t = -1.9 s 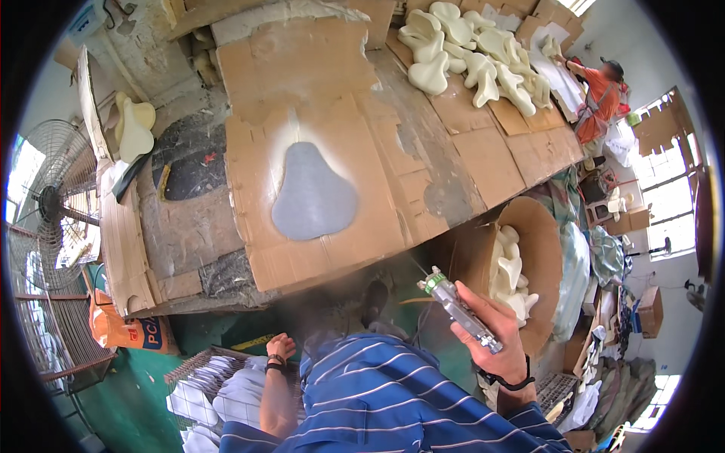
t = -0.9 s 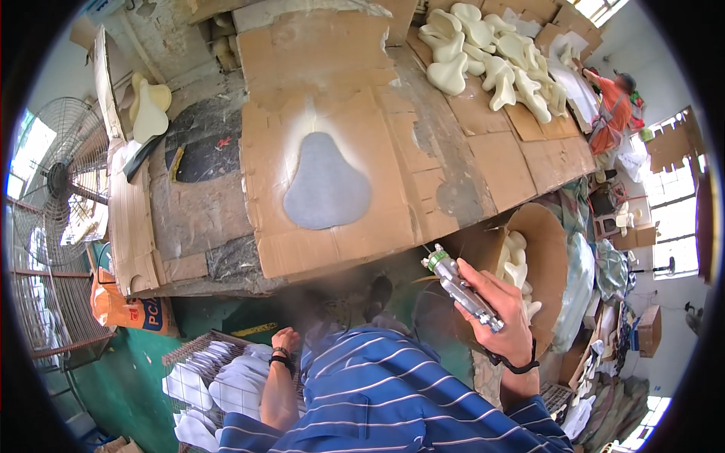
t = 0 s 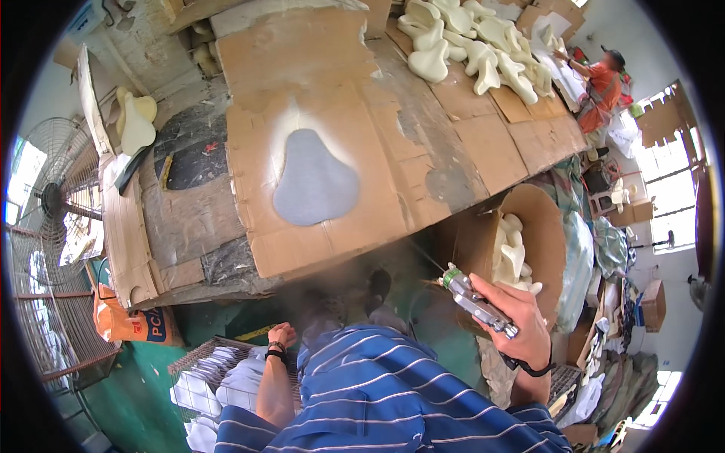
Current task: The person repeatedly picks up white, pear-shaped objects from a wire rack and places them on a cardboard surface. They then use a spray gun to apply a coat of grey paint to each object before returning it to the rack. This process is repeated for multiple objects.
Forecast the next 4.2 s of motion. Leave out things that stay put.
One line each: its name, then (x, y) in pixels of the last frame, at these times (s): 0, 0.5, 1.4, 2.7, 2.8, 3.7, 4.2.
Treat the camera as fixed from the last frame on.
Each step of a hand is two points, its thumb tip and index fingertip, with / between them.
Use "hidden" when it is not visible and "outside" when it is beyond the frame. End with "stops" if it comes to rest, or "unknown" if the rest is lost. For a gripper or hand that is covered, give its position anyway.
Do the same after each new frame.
metal spray gun with green collar: (476, 301) (533, 241) (562, 191) (490, 255) (498, 260) (459, 306) (458, 288)
left hand: (287, 324)/(289, 322) (288, 303)/(287, 299) (410, 282)/(408, 273) (414, 279)/(421, 257) (391, 315)/(399, 299) (293, 335)/(292, 333) (290, 312)/(291, 309)
right hand: (491, 315)/(477, 272) (544, 264)/(538, 204) (567, 205)/(568, 164) (493, 272)/(499, 233) (500, 279)/(508, 237) (469, 324)/(457, 279) (461, 306)/(457, 258)

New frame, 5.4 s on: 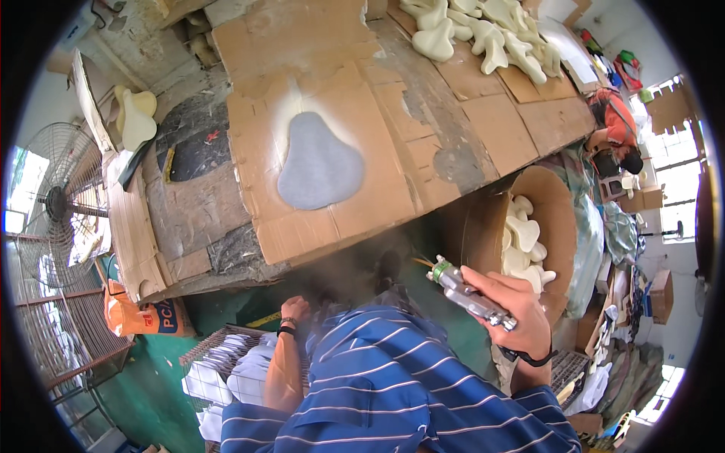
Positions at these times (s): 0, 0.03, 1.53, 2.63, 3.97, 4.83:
metal spray gun with green collar: (470, 294) (470, 294) (463, 312) (415, 414) (419, 408) (454, 297)
grey pear-shaped pad: (318, 164) (318, 164) (323, 156) (471, 366) (477, 421) hidden
left hand: (303, 299)/(304, 297) (303, 299)/(304, 297) (285, 172)/(287, 171) (454, 312)/(463, 314) (351, 278)/(349, 269) (292, 312)/(294, 308)
right hand: (485, 306)/(471, 259) (486, 307)/(470, 262) (459, 328)/(466, 292) (383, 421)/(441, 413) (403, 427)/(439, 398) (466, 327)/(457, 268)

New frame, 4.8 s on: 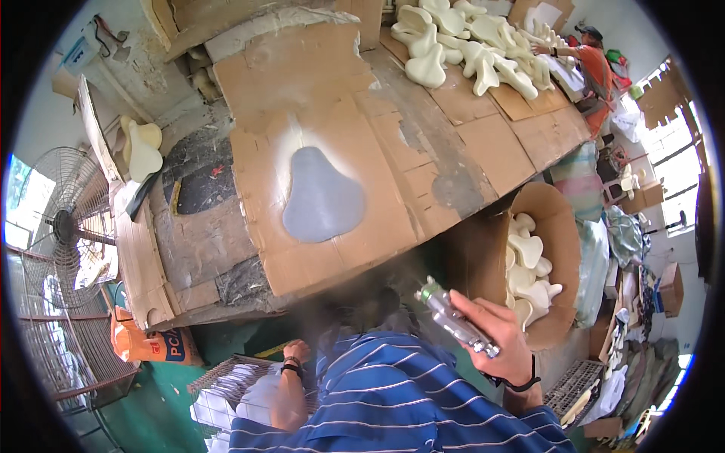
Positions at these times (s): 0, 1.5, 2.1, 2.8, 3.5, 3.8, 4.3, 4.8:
metal spray gun with green collar: (455, 318) (467, 321) (439, 311) (466, 291) (482, 310) (474, 325) (506, 315) (485, 320)
left hand: (301, 341)/(302, 338) (304, 334)/(305, 330) (306, 334)/(304, 332) (307, 332)/(308, 329) (305, 327)/(305, 324) (293, 289)/(293, 287) (298, 237)/(293, 229) (294, 222)/(278, 222)
right hand: (469, 345)/(456, 290) (478, 339)/(462, 298) (464, 332)/(437, 284) (477, 309)/(466, 262) (493, 330)/(479, 284) (482, 338)/(473, 300) (502, 328)/(505, 295) (484, 333)/(487, 301)

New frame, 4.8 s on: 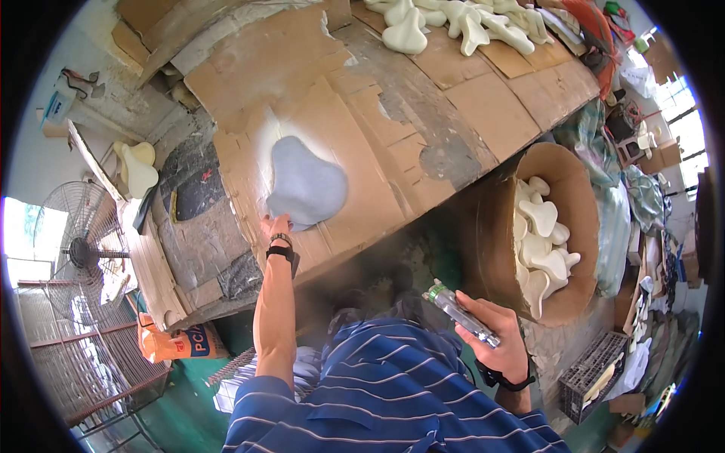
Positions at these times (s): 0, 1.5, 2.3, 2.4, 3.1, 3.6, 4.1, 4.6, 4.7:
metal spray gun with green collar: (460, 314) (390, 383) (435, 336) (433, 318) (415, 320) (412, 304) (398, 309) (402, 266) (411, 268)
grey pear-shaped pad: (305, 185) (401, 427) (406, 425) (398, 423) hidden hidden hidden hidden hidden
left hand: (286, 211)/(272, 212) (431, 401)/(434, 406) (417, 403)/(412, 409) (394, 397)/(385, 400) (305, 333)/(298, 328) (317, 353)/(312, 348) (307, 333)/(302, 329) (314, 341)/(309, 337) (312, 340)/(308, 335)
right hand: (460, 328)/(460, 293) (408, 381)/(374, 386) (446, 340)/(412, 333) (446, 325)/(414, 312) (421, 332)/(408, 294) (422, 318)/(405, 278) (409, 325)/(387, 284) (405, 281)/(394, 238) (416, 285)/(404, 241)

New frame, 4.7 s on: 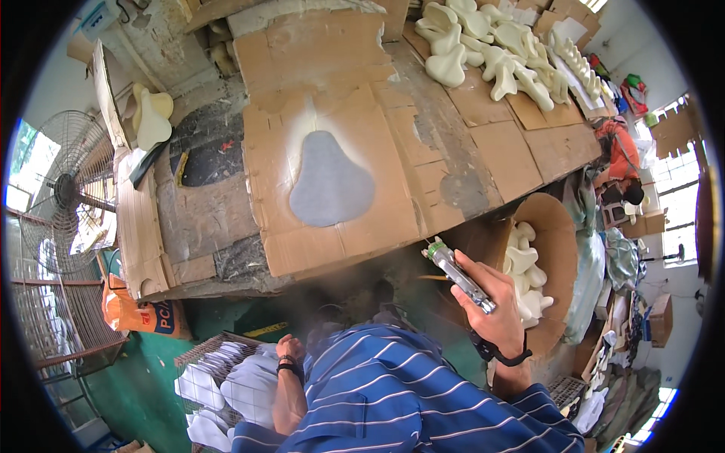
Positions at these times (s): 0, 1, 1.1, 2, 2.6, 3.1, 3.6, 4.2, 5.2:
metal spray gun with green collar: (459, 275) (464, 284) (459, 297) (491, 309) (476, 319) (496, 325) (497, 333) (467, 321) (380, 361)
grey pear-shaped pad: (330, 182) (330, 182) (330, 182) (330, 182) (330, 182) (336, 181) (333, 181) (255, 228) outside
left hand: (294, 338)/(288, 332) (295, 330)/(291, 327) (296, 330)/(291, 326) (288, 316)/(284, 309) (296, 222)/(290, 218) (300, 218)/(295, 210) (301, 210)/(295, 209) (220, 246)/(205, 215) (332, 441)/(334, 446)
right hand: (458, 291)/(460, 251) (460, 304)/(461, 264) (463, 312)/(460, 274) (482, 328)/(489, 289) (479, 343)/(474, 298) (489, 340)/(498, 304) (490, 345)/(501, 312) (465, 337)/(464, 305) (394, 366)/(360, 357)

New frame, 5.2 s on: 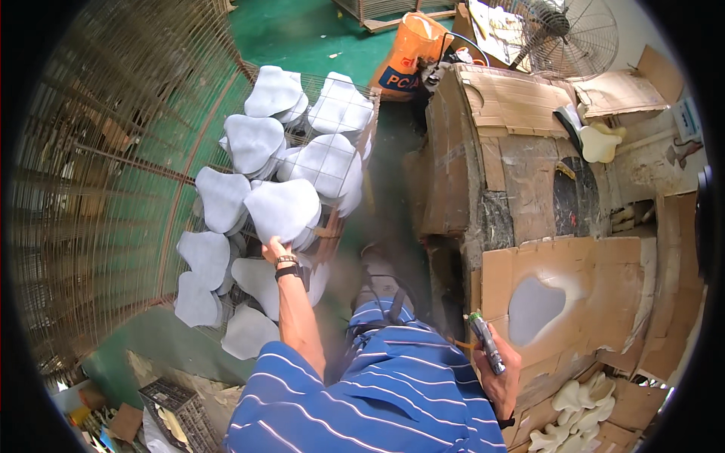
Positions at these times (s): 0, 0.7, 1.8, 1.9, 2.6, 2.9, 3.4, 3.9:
metal spray gun with green collar: (486, 343) (484, 345) (522, 386) (524, 386) (504, 387) (525, 376) (516, 390) (521, 381)
left hand: (276, 236)/(263, 234) (285, 234)/(277, 227) (394, 217)/(394, 214) (394, 218)/(395, 215) (405, 222)/(404, 220) (403, 223)/(402, 221) (399, 220)/(397, 218) (408, 224)/(407, 221)
right hand: (480, 354)/(489, 328) (476, 357)/(491, 333) (512, 383)/(532, 383) (514, 383)/(536, 384) (495, 387)/(512, 383) (517, 375)/(534, 373) (510, 388)/(523, 388) (514, 379)/(532, 378)

